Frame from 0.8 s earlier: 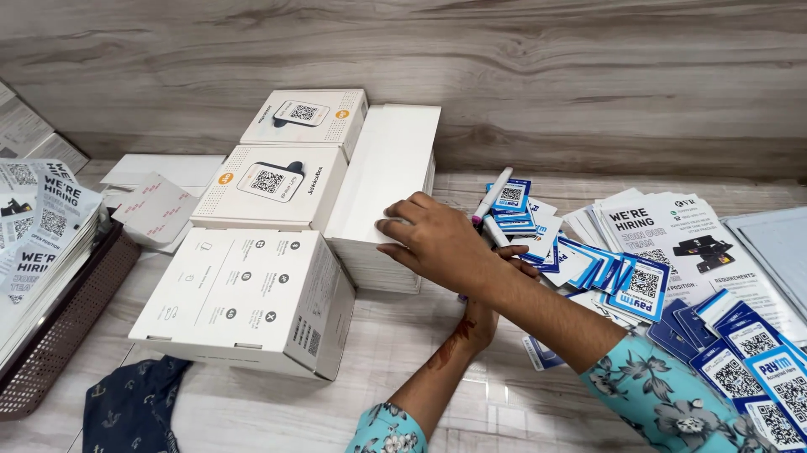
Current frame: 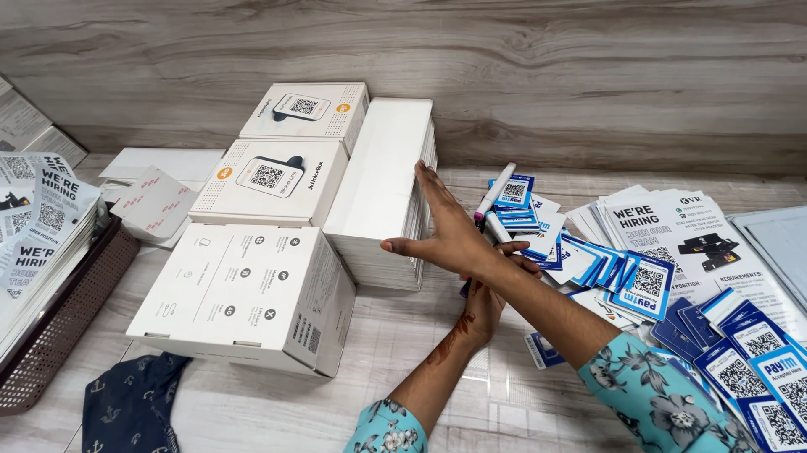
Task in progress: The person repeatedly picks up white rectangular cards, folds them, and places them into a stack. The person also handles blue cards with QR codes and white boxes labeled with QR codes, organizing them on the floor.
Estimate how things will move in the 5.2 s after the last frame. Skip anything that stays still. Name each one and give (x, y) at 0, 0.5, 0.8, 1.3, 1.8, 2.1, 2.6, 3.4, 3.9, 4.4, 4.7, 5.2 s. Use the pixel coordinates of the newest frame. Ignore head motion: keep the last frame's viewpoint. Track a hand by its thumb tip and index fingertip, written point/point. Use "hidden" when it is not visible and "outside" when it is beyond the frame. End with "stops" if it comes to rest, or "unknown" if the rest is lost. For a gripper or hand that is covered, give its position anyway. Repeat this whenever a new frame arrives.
white marker with pink cap: (496, 191) (496, 191) (496, 191) (496, 191) (496, 191) (509, 184) (578, 229) (562, 238) (531, 265) (548, 273) (624, 321) (696, 403)
white marker with teal band: (498, 229) (498, 229) (498, 229) (498, 229) (498, 229) (512, 271) (534, 359) (586, 411) stops
black pen with red end: hidden hidden hidden (470, 248) (470, 248) (481, 252) (504, 261) (550, 318) stops
black marker with purple cap: hidden hidden hidden (478, 271) (478, 271) (477, 270) (475, 267) (483, 302) (465, 298) (554, 272) (697, 376) (737, 399)
bunch of blue Paytm QR cards: (577, 254) (577, 254) (577, 254) (577, 254) (577, 254) (574, 254) (617, 289) (622, 317) (633, 323) stops
left hand: (483, 251)/(526, 244) (487, 252)/(527, 248) (494, 254)/(528, 249) (541, 292)/(544, 277) (570, 329)/(570, 314) (560, 216)/(518, 172) (599, 280)/(582, 242) (554, 289)/(563, 273) (516, 311)/(514, 274) (534, 295)/(532, 267) (689, 369)/(678, 356) (751, 451)/(717, 388)
right hand: (384, 251)/(423, 167) (390, 253)/(417, 165) (394, 264)/(419, 164) (644, 337)/(647, 300) (676, 351)/(685, 317) (681, 349)/(688, 315) (686, 369)/(694, 326) (707, 410)/(709, 392) (747, 370)/(744, 360) (722, 386)/(719, 373) (687, 437)/(694, 383) (664, 433)/(655, 409)

